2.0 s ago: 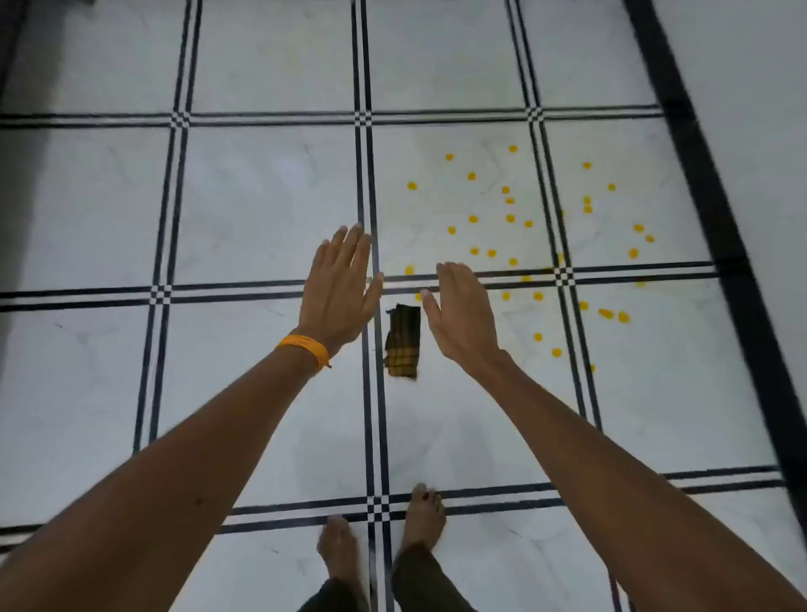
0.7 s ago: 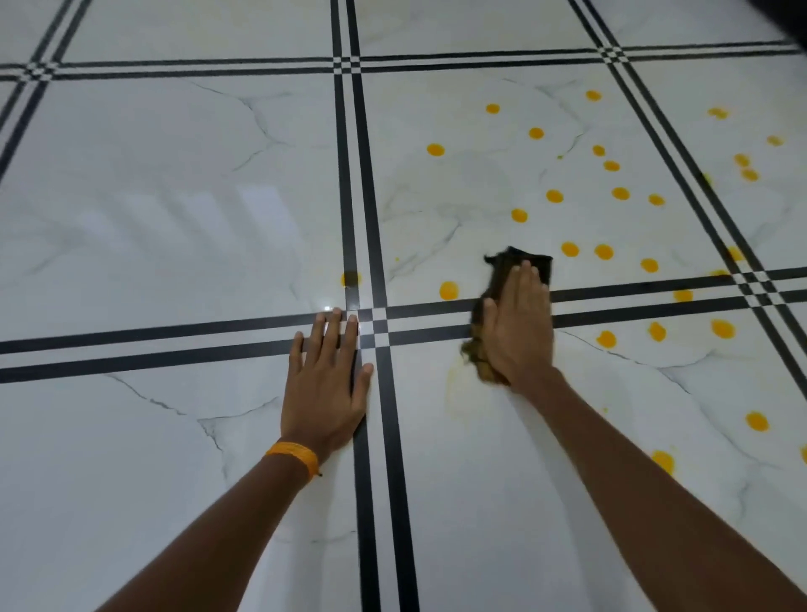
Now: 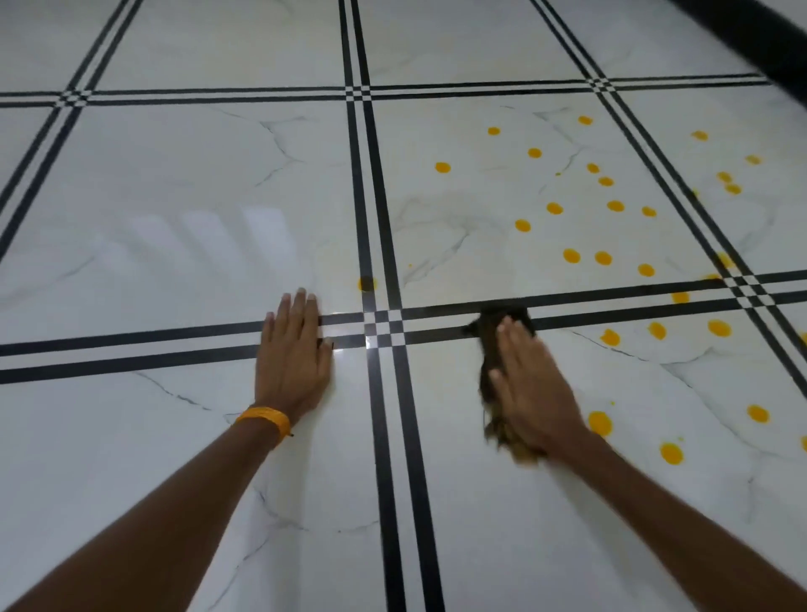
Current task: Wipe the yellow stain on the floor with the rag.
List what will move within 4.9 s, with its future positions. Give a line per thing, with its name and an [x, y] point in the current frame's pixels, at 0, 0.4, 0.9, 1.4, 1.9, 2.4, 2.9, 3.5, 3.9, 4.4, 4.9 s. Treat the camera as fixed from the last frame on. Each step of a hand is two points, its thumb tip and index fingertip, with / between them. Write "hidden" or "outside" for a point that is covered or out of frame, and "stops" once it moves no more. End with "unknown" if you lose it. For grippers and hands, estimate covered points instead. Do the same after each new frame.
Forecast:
dark green and mustard plaid rag: [509, 381] [466, 394] [458, 307] [427, 279] [477, 391] [583, 474] [670, 501] [695, 432] [801, 513] [689, 446] [753, 492]
left hand: [326, 337]/[311, 299] [321, 333]/[303, 296] [320, 335]/[304, 297] [316, 333]/[305, 298] [315, 334]/[302, 299] [520, 366]/[502, 322] [517, 367]/[502, 323] [515, 367]/[502, 323] [533, 376]/[511, 333] [580, 379]/[559, 331] [580, 379]/[557, 332]
right hand: [496, 368]/[508, 328] [450, 379]/[463, 338] [446, 292]/[466, 264] [412, 263]/[437, 238] [461, 381]/[483, 339] [570, 459]/[586, 412] [650, 484]/[673, 437] [678, 412]/[711, 390] [790, 482]/outside [677, 430]/[700, 391] [737, 477]/[755, 430]

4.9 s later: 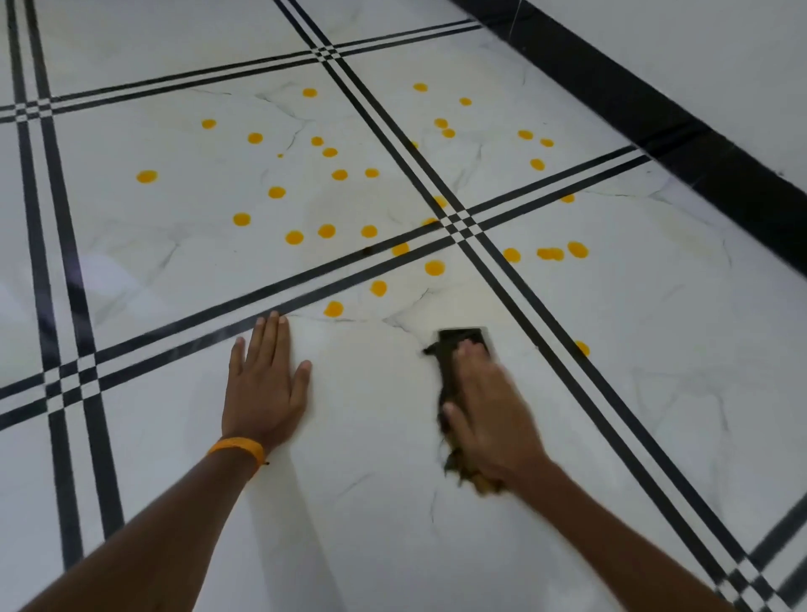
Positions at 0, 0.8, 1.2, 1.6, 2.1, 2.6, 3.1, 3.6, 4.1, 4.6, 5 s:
dark green and mustard plaid rag: [467, 408] [475, 400] [486, 272] [457, 366] [504, 375] [528, 368] [586, 294] [545, 268] [449, 267] [363, 326] [329, 347]
left hand: [301, 361]/[279, 320] [306, 357]/[284, 319] [306, 356]/[281, 317] [307, 357]/[283, 319] [305, 356]/[286, 315] [314, 345]/[283, 311] [311, 323]/[274, 286] [314, 322]/[278, 285] [310, 323]/[276, 288] [255, 328]/[224, 297] [251, 327]/[225, 298]
right hand: [449, 401]/[464, 352] [465, 341]/[484, 343] [490, 285]/[499, 278] [462, 322]/[462, 312] [479, 340]/[498, 310] [490, 340]/[501, 305] [563, 256]/[588, 255] [524, 231]/[551, 223] [426, 229]/[454, 220] [321, 314]/[328, 277] [285, 347]/[282, 305]

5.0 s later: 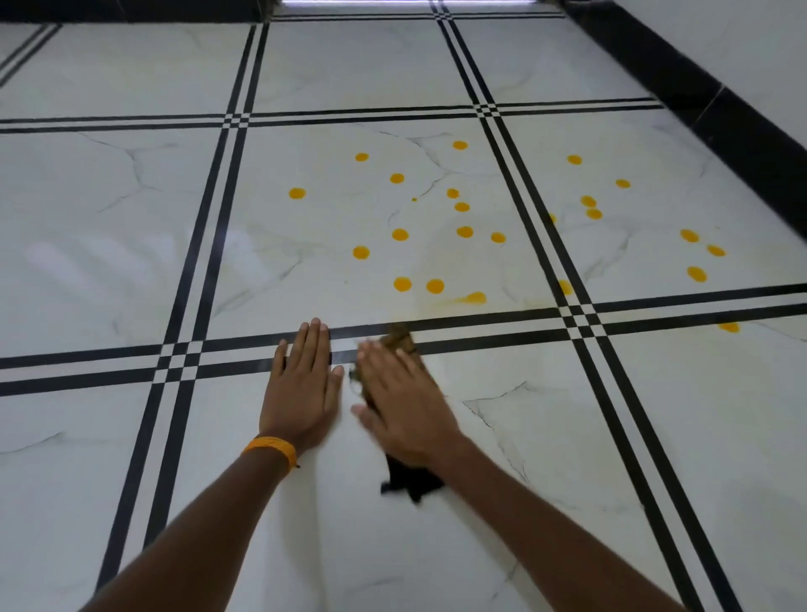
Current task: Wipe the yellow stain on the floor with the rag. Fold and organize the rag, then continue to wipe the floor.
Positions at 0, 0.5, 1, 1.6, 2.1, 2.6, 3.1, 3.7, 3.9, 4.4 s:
dark green and mustard plaid rag: [400, 411] [435, 473] [698, 491] [754, 373] [753, 337] [698, 288] [655, 314] [682, 407] [692, 393] [695, 410]
left hand: [335, 364]/[321, 326] [336, 368]/[320, 329] [551, 381]/[529, 331] [549, 369]/[520, 324] [548, 368]/[521, 321] [560, 362]/[542, 317] [560, 359]/[540, 313] [560, 361]/[539, 317] [562, 362]/[538, 319] [578, 336]/[559, 310]
right hand: [359, 397]/[370, 351] [392, 461]/[394, 406] [661, 447]/[667, 403] [738, 329]/[766, 328] [740, 290]/[768, 301] [672, 252]/[695, 252] [622, 290]/[640, 266] [642, 386]/[637, 339] [658, 361]/[657, 323] [656, 373]/[673, 379]

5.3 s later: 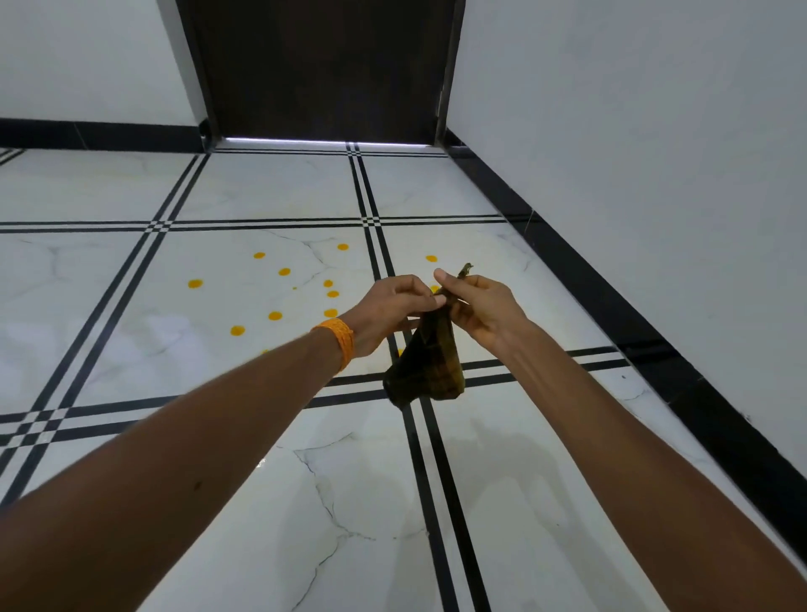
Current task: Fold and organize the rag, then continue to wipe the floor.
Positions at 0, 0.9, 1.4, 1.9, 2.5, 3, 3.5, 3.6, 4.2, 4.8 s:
dark green and mustard plaid rag: [427, 356] [390, 320] [491, 336] [433, 323] [433, 330] [430, 322] [451, 293] [439, 323] [430, 316] [450, 264]
left hand: [442, 298]/[432, 304] [440, 242]/[427, 247] [446, 287]/[467, 310] [436, 255]/[442, 268] [400, 293]/[377, 266] [384, 300]/[386, 269] [384, 226]/[388, 240] [389, 234]/[395, 256] [381, 295]/[389, 281] [380, 269]/[389, 237]
right hand: [434, 274]/[445, 282] [428, 301]/[418, 300] [504, 222]/[464, 239] [451, 305]/[424, 317] [455, 307]/[458, 302] [471, 309]/[471, 290] [518, 225]/[477, 257] [496, 258]/[437, 296] [466, 307]/[457, 296] [483, 270]/[487, 237]

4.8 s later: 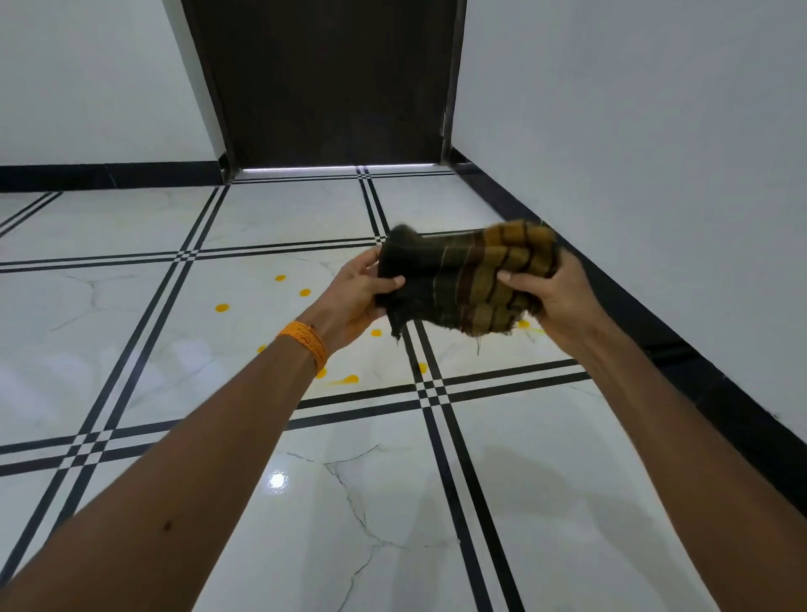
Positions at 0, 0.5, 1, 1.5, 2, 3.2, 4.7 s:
dark green and mustard plaid rag: [467, 278] [440, 305] [392, 319] [420, 342] [392, 261] outside [259, 341]
left hand: [402, 286]/[408, 256] [383, 269]/[391, 266] [393, 288]/[411, 290] [381, 277]/[400, 252] [360, 216]/[403, 249] outside [190, 296]/[194, 281]
right hand: [499, 282]/[500, 251] [505, 304]/[489, 297] [453, 323]/[454, 301] [404, 302]/[391, 299] [398, 226]/[388, 213] outside [247, 324]/[281, 317]

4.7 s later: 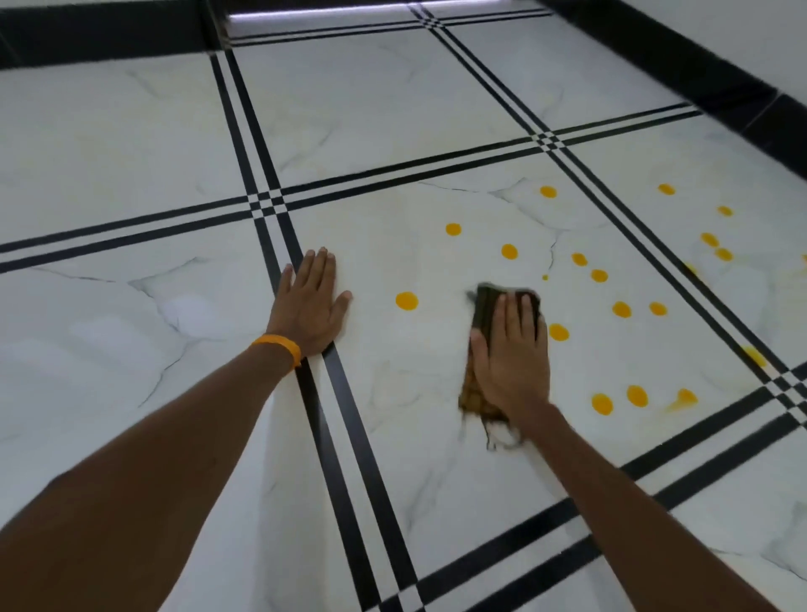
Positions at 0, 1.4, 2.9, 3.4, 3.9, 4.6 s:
dark green and mustard plaid rag: [501, 353] [494, 280] [607, 405] [645, 376] [651, 342] [528, 290]
left hand: [344, 290]/[324, 256] [336, 289]/[328, 254] [475, 300]/[463, 263] [475, 300]/[463, 263] [472, 300]/[462, 263] [463, 297]/[458, 260]
right hand: [481, 331]/[509, 305] [474, 263]/[509, 246] [601, 382]/[616, 345] [633, 352]/[653, 327] [641, 317]/[663, 296] [519, 276]/[530, 250]

